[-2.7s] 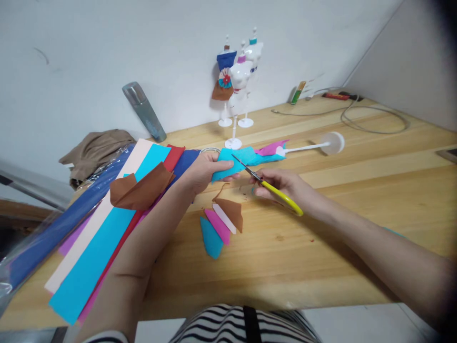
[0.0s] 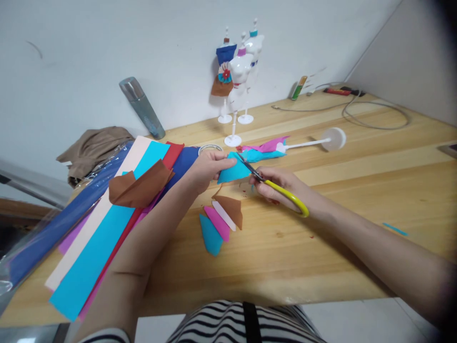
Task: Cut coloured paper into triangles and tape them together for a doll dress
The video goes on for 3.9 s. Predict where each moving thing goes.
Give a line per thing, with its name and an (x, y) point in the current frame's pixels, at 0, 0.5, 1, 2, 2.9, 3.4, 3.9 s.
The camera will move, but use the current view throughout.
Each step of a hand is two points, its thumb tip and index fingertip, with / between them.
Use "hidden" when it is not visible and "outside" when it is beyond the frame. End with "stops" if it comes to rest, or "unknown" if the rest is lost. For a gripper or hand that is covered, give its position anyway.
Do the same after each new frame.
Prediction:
scissors with yellow and red handles: (271, 185) (268, 185) (272, 182) (287, 197) (282, 202) stops
left hand: (242, 162)/(225, 169) (246, 166)/(233, 172) (242, 162)/(224, 168) (231, 157)/(223, 167) (224, 141)/(226, 149) (230, 155)/(227, 155) (223, 136)/(223, 153)
right hand: (248, 191)/(257, 190) (246, 193)/(256, 189) (249, 190)/(260, 188) (291, 194)/(275, 191) (247, 165)/(245, 168) (249, 154)/(236, 155) (238, 170)/(250, 172)

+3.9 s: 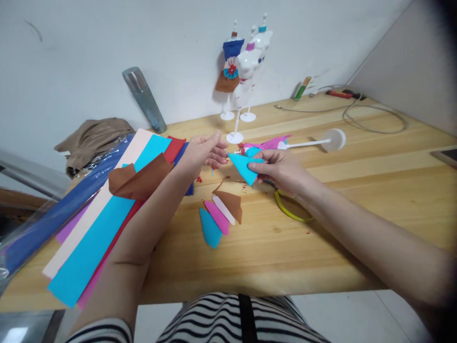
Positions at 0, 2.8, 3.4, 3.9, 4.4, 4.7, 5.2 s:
turquoise paper triangle: (244, 168) (242, 150) (236, 139) (230, 149) (223, 138) (222, 140) (208, 129)
scissors with yellow and red handles: (282, 198) (282, 198) (282, 198) (282, 198) (281, 190) (286, 187) hidden
left hand: (227, 130)/(226, 148) (234, 151)/(227, 156) (245, 149)/(227, 154) (242, 145)/(232, 151) (228, 133)/(221, 143) (227, 134)/(222, 144) (212, 122)/(209, 133)
right hand: (241, 165)/(252, 168) (258, 155)/(261, 159) (230, 144)/(243, 150) (229, 155)/(247, 160) (291, 198)/(276, 186) (288, 193)/(280, 180) unknown

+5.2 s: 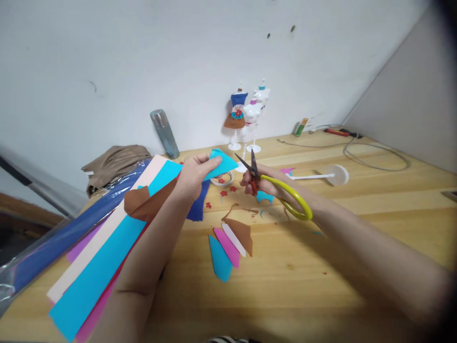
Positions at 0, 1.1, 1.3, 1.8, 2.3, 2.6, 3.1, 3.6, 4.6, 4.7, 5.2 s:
turquoise paper triangle: (222, 163) (215, 165) (215, 165) (215, 164) (214, 165) (214, 164) (229, 175) (231, 178) (225, 177) stops
scissors with yellow and red handles: hidden (249, 183) (248, 182) (247, 183) (246, 183) (246, 182) (256, 174) (259, 172) (248, 188) stops
left hand: (226, 158)/(223, 166) (219, 159)/(215, 165) (219, 159)/(217, 164) (218, 159)/(215, 165) (217, 158)/(214, 164) (217, 158)/(215, 164) (235, 171)/(232, 176) (240, 175)/(236, 180) (226, 172)/(222, 176) stops

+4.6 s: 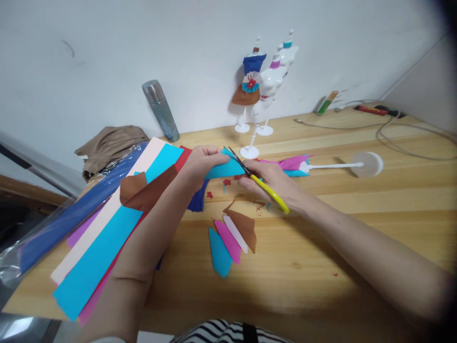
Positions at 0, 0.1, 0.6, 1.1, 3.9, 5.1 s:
turquoise paper triangle: (228, 166) (228, 166) (228, 167) (227, 165) (253, 198) (259, 216)
scissors with yellow and red handles: (256, 180) (256, 179) (256, 178) (258, 173) (344, 225) (344, 225)
left hand: (230, 159)/(225, 164) (231, 160)/(226, 165) (233, 162)/(223, 167) (232, 159)/(224, 166) (257, 197)/(254, 197) (243, 209)/(234, 211)
right hand: (233, 179)/(248, 181) (232, 179)/(247, 182) (232, 179)/(250, 185) (234, 175)/(242, 182) (253, 202)/(276, 212) (252, 222)/(273, 235)

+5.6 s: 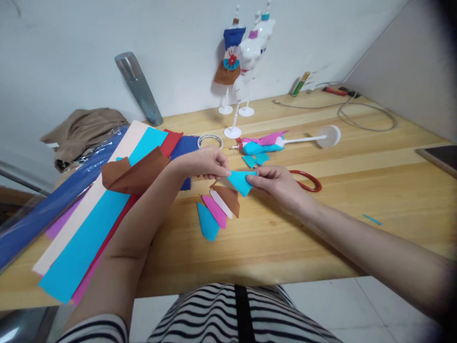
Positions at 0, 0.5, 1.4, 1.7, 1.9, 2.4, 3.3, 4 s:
turquoise paper triangle: (241, 181) (244, 160) (238, 161) (234, 156) (233, 151) (227, 142) stops
left hand: (228, 178)/(224, 178) (241, 169)/(237, 168) (239, 145)/(233, 159) (235, 140)/(225, 155) (240, 143)/(226, 156) (238, 142)/(225, 150) (230, 122)/(211, 142) (237, 129)/(224, 145)
right hand: (240, 178)/(253, 187) (243, 165)/(254, 176) (238, 159)/(251, 174) (235, 156)/(248, 169) (234, 150)/(247, 165) (228, 145)/(240, 155) (218, 140)/(231, 147) (222, 137)/(237, 146)

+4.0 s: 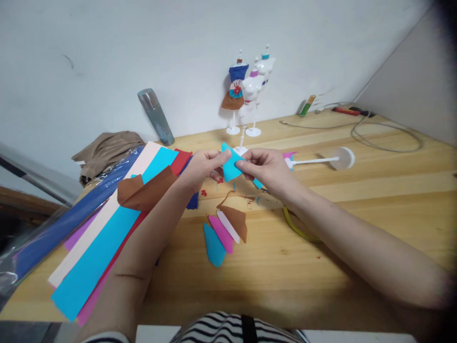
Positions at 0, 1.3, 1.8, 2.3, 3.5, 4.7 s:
turquoise paper triangle: (231, 164) (228, 158) (224, 158) (222, 160) (227, 167) (227, 166)
scissors with yellow and red handles: (291, 219) (291, 206) (287, 189) (245, 169) (249, 175) (248, 175)
left hand: (242, 154)/(230, 168) (232, 153)/(224, 159) (225, 153)/(224, 158) (225, 157)/(223, 160) (233, 164)/(231, 164) (230, 162)/(228, 164)
right hand: (227, 162)/(242, 170) (299, 215)/(296, 211) (282, 197)/(280, 180) (240, 167)/(239, 175) (235, 177)/(242, 183) (232, 177)/(244, 183)

